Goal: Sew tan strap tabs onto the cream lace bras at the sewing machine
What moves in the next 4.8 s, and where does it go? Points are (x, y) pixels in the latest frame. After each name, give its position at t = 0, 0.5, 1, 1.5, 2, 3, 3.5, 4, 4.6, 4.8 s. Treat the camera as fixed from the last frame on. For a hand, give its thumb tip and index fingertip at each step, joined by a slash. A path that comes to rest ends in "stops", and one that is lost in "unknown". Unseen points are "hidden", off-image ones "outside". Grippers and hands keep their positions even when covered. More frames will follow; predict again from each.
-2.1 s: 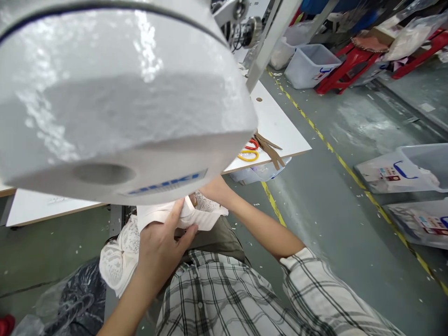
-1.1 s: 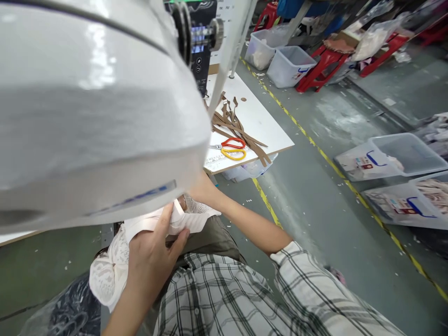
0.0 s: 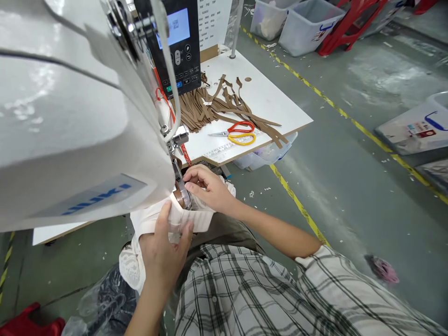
cream lace bra with tan straps: (182, 216) (184, 217) (190, 225) (198, 225) (210, 229) (206, 245) (214, 238) (250, 202) (207, 200) (207, 204)
left hand: (187, 221)/(169, 202) (195, 228)/(157, 205) (219, 248)/(185, 228) (211, 269)/(210, 246) (196, 235)/(204, 230) (201, 260)/(208, 272) (207, 251)/(199, 244) unknown
right hand: (187, 185)/(185, 182) (190, 201)/(191, 191) (190, 223)/(192, 214) (195, 218)/(191, 221) (207, 244)/(199, 229) (215, 251)/(213, 250) (213, 230)/(211, 234) (341, 173)/(319, 174) (211, 216)/(203, 190) (204, 213)/(200, 190)

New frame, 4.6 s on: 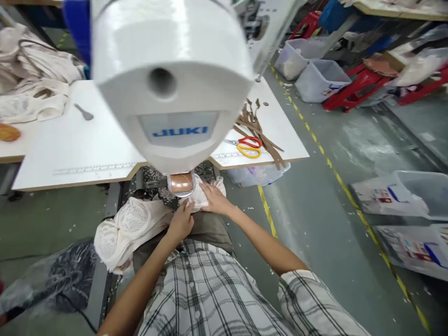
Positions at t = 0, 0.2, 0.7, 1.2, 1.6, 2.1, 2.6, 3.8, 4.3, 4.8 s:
cream lace bra with tan straps: (130, 229) (130, 229) (127, 231) (160, 246) (252, 252) (205, 218) (229, 221) (214, 228) (219, 226) (220, 234)
left hand: (187, 214)/(191, 203) (123, 229)/(123, 230) (101, 242)/(100, 257) (176, 262)/(171, 260) (240, 249)/(227, 257) (164, 218)/(160, 219) (209, 209)/(211, 206) (204, 217)/(202, 221) (198, 217)/(203, 215) (194, 223)/(198, 223)
right hand: (200, 210)/(200, 185) (195, 205)/(197, 184) (162, 237)/(159, 225) (168, 249)/(159, 241) (265, 210)/(247, 215) (308, 174)/(308, 185) (228, 196)/(230, 199) (210, 222)/(208, 219) (215, 210)/(215, 213) (207, 231)/(203, 234)

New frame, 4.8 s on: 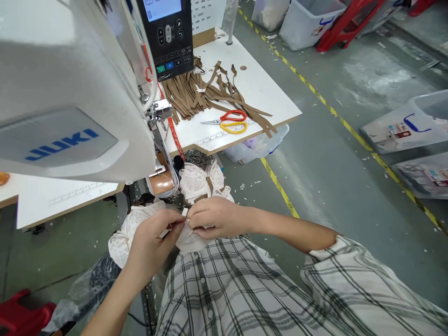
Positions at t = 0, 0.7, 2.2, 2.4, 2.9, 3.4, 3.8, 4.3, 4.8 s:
cream lace bra with tan straps: (193, 235) (195, 229) (186, 226) (187, 226) (188, 221) (180, 206) (170, 204) (177, 199) (178, 187)
left hand: (179, 224)/(184, 223) (185, 214)/(182, 218) (176, 218)/(179, 216) (175, 216)/(179, 214) (171, 206)/(173, 205) (150, 201)/(160, 189) (146, 197)/(160, 188) (156, 197)/(160, 183) (156, 194)/(159, 184)
right hand: (194, 228)/(193, 231) (190, 223)/(187, 227) (186, 210)/(190, 216) (188, 211)/(188, 218) (178, 200)/(179, 204) (166, 183)/(173, 186) (170, 186)/(162, 182) (174, 178)/(160, 171) (167, 168)/(156, 168)

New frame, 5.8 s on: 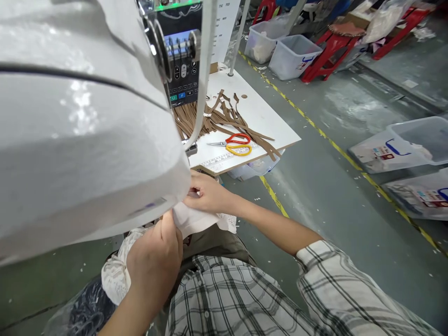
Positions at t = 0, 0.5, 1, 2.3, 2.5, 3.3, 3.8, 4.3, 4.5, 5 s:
cream lace bra with tan straps: (199, 219) (192, 219) (193, 301) (193, 272) (194, 270) (205, 261) (205, 266) (199, 267) (199, 267) (192, 268)
scissors with red and yellow handles: (234, 145) (234, 145) (234, 145) (234, 145) (234, 145) (234, 145) (233, 155) (206, 248) (197, 250) (200, 259)
left hand: (175, 225)/(172, 210) (163, 231)/(155, 218) (158, 261)/(169, 262) (163, 249)/(172, 255) (167, 245)/(175, 252) (176, 237)/(178, 247) (171, 245)/(178, 254) (172, 243)/(178, 249) (173, 246)/(178, 250) (168, 243)/(172, 251)
right hand: (185, 195)/(173, 192) (187, 199)/(180, 186) (181, 300)/(186, 293) (172, 248)/(166, 239) (175, 244)/(171, 239) (185, 234)/(181, 233) (235, 157)/(232, 148) (213, 257)/(205, 240) (204, 256)/(196, 239) (211, 267)/(200, 244)

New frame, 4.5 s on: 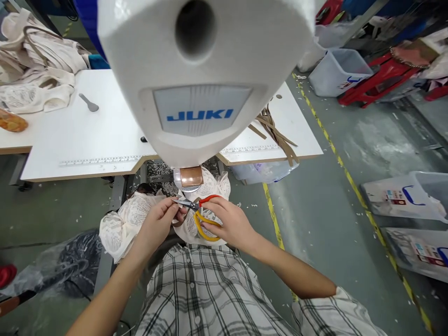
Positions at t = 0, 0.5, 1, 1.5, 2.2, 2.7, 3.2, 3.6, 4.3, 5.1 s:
cream lace bra with tan straps: (199, 227) (194, 225) (193, 226) (199, 221) (201, 230) (212, 195) (210, 184) stops
scissors with red and yellow handles: (202, 213) (204, 220) (200, 220) (230, 200) (248, 135) stops
left hand: (181, 204)/(183, 210) (179, 198)/(178, 209) (175, 199)/(175, 211) (164, 199)/(166, 194) (197, 212)/(191, 220) (190, 191)/(190, 182) (187, 183)/(188, 174) (188, 183)/(189, 173) (188, 185)/(189, 173) (181, 186)/(184, 178)
right hand: (204, 222)/(200, 206) (207, 233)/(203, 212) (201, 226)/(196, 211) (228, 199)/(224, 190) (207, 244)/(191, 215) (203, 162)/(207, 164) (197, 150)/(197, 149) (196, 149)/(197, 149) (198, 147)/(197, 149) (199, 150)/(198, 152)

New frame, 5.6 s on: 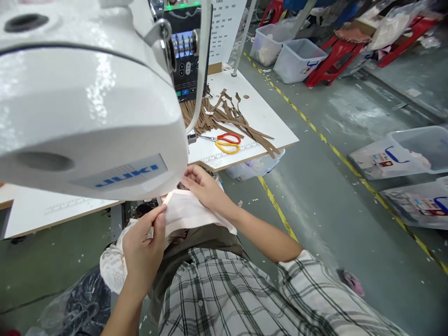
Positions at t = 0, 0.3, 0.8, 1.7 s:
cream lace bra with tan straps: (193, 212) (194, 233) (192, 253) (206, 225)
left hand: (160, 217)/(164, 207) (171, 231)/(169, 218) (181, 247)/(182, 247) (188, 224)/(177, 211)
right hand: (181, 177)/(182, 179) (191, 204)/(192, 208) (200, 268)/(204, 279) (231, 246)/(230, 243)

